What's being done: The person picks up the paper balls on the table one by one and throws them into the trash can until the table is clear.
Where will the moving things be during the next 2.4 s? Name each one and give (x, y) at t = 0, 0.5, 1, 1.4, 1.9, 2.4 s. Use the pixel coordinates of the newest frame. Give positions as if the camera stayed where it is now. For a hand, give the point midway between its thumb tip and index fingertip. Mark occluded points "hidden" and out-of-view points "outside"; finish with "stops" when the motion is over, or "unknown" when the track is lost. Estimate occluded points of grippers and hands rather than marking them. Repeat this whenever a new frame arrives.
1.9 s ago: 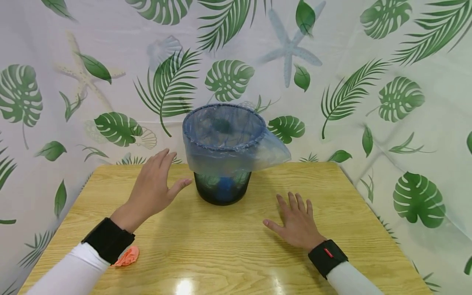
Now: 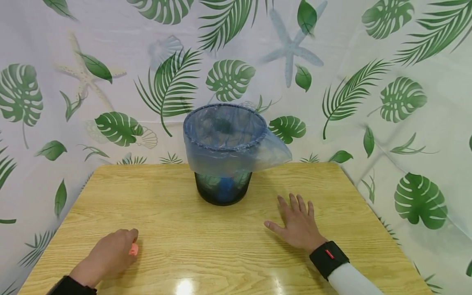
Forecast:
orange crumpled paper ball: (132, 250) (144, 223) (157, 190) (166, 161) (185, 129) (209, 121)
left hand: (152, 242) (164, 221) (176, 189) (186, 160) (202, 131) (223, 123)

